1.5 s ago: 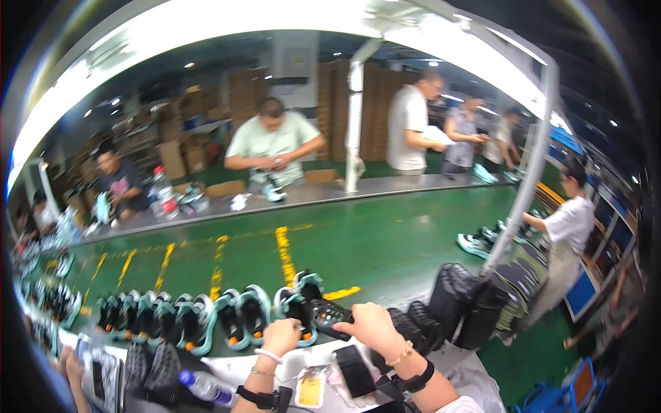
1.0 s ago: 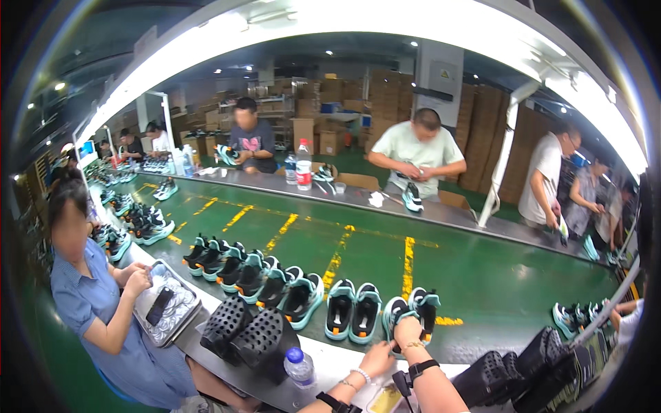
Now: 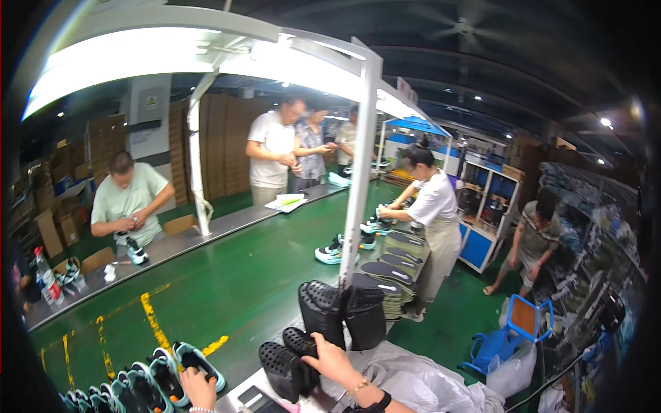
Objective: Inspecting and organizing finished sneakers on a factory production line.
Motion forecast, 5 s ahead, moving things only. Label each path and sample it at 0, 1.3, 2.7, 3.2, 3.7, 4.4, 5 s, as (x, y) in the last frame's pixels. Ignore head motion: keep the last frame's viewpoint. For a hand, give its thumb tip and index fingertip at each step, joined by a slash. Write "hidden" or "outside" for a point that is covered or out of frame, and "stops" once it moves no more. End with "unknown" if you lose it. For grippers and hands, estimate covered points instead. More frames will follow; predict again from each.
black and mint sneaker: (330, 255) (330, 255) (330, 255) (342, 252) (333, 228) (403, 195) (189, 369)
black and mint sneaker: (339, 245) (339, 245) (339, 245) (340, 240) (344, 219) (443, 161) (213, 353)
black and mint sneaker: (198, 366) (183, 369) hidden hidden (165, 387) (170, 388) (150, 398)
left hand: (216, 382)/(206, 377) (202, 389)/(193, 383) unknown
right hand: (304, 356)/(316, 336) (187, 372)/(183, 363) (345, 253)/(344, 254) (358, 258)/(357, 251) (356, 227)/(356, 217) (444, 238)/(446, 229) (203, 362)/(209, 357)

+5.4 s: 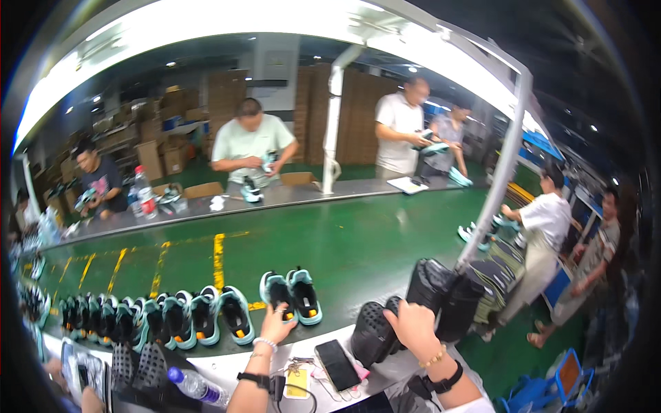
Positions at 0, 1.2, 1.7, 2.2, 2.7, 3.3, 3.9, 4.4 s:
black and mint sneaker: (277, 297) (275, 308) (266, 310) (254, 311) (248, 303) (241, 302) (236, 298) (232, 311)
black and mint sneaker: (304, 295) (304, 295) (304, 295) (304, 295) (304, 295) (267, 301) (261, 302) (275, 303)
left hand: (294, 323)/(285, 307) (292, 329)/(287, 323) (286, 329)/(284, 330) (287, 334)/(287, 332) (275, 325)/(272, 317) (273, 328)/(268, 321) (261, 330)/(256, 325) (302, 324)/(304, 309)
right hand: (384, 314)/(402, 313) (276, 303)/(282, 304) unknown

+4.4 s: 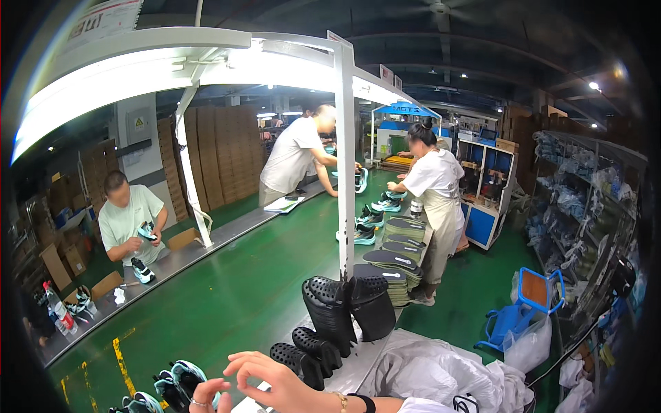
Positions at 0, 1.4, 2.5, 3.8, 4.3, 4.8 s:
left hand: (225, 394)/(220, 380) outside outside outside stops
right hand: (243, 386)/(248, 384) outside/(297, 412) outside outside outside outside

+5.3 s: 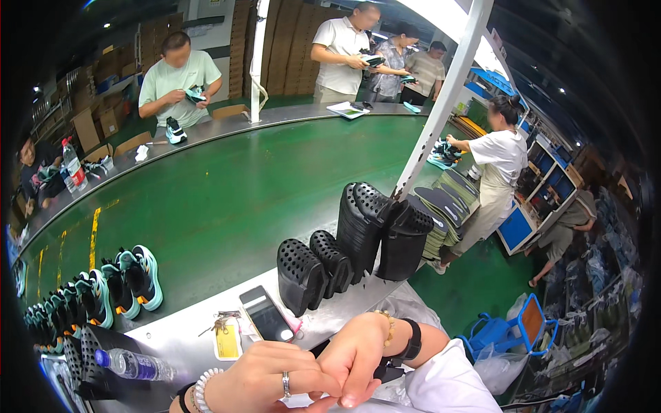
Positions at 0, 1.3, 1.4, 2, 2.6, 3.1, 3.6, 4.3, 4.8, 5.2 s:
left hand: (329, 394)/(335, 389) outside/(322, 410) (317, 408)/(325, 405) (336, 403)/(346, 398) (324, 412)/(325, 411) (311, 409)/(306, 408) (317, 410)/(323, 402) (314, 410)/(311, 409) (303, 405)/(307, 405) (308, 406)/(313, 402)
right hand: (339, 403)/(376, 380) (312, 412)/(342, 402) (316, 412)/(346, 401) outside/(374, 393) outside/(368, 394) (311, 409)/(350, 394) outside/(363, 391) outside/(368, 391) (309, 407)/(340, 396) (303, 406)/(337, 394)

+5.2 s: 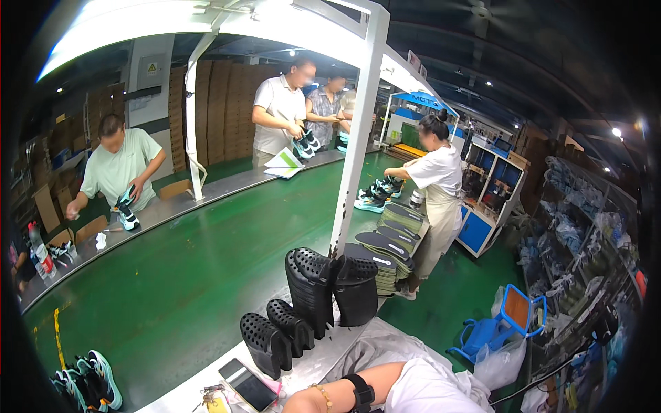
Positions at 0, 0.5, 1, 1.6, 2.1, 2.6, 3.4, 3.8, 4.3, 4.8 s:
black and mint sneaker: hidden (344, 214) (344, 214) (344, 214) (344, 214) (344, 214) (333, 219) (390, 131) (448, 77) (170, 327)
black and mint sneaker: hidden (347, 202) (347, 202) (347, 202) (347, 202) (347, 202) (331, 206) (406, 118) (489, 64) (188, 310)
left hand: outside outside outside outside (342, 387)/(351, 374) (302, 285)/(310, 252) (337, 248)/(348, 230) (353, 241)/(358, 206) (137, 345)/(94, 238) outside/(145, 385)
right hand: outside outside outside outside (364, 410)/(388, 402) (354, 180)/(353, 182) (340, 210)/(340, 212) (407, 139)/(416, 137) (539, 126)/(533, 113) (172, 325)/(182, 318)

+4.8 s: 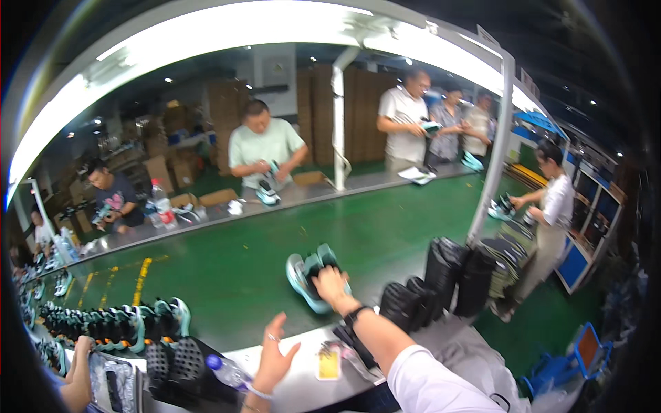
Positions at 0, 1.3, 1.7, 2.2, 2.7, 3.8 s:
black and mint sneaker: (306, 283) (303, 299) (293, 301) (278, 294) (273, 300) (273, 300)
black and mint sneaker: (330, 271) (316, 282) (316, 282) (316, 282) (308, 291) (296, 293)
black perforated shoe insert: (420, 292) (310, 300) hidden hidden hidden hidden
left hand: (301, 345)/(283, 315) (317, 317)/(314, 306) (310, 325)/(305, 316) (289, 305)/(284, 294) (316, 310)/(308, 305) (304, 321)/(297, 314)
right hand: (313, 279)/(322, 276) (312, 293)/(324, 288) (296, 298)/(301, 299) (367, 294)/(369, 281) (418, 304)/(428, 294) (296, 295)/(296, 297)

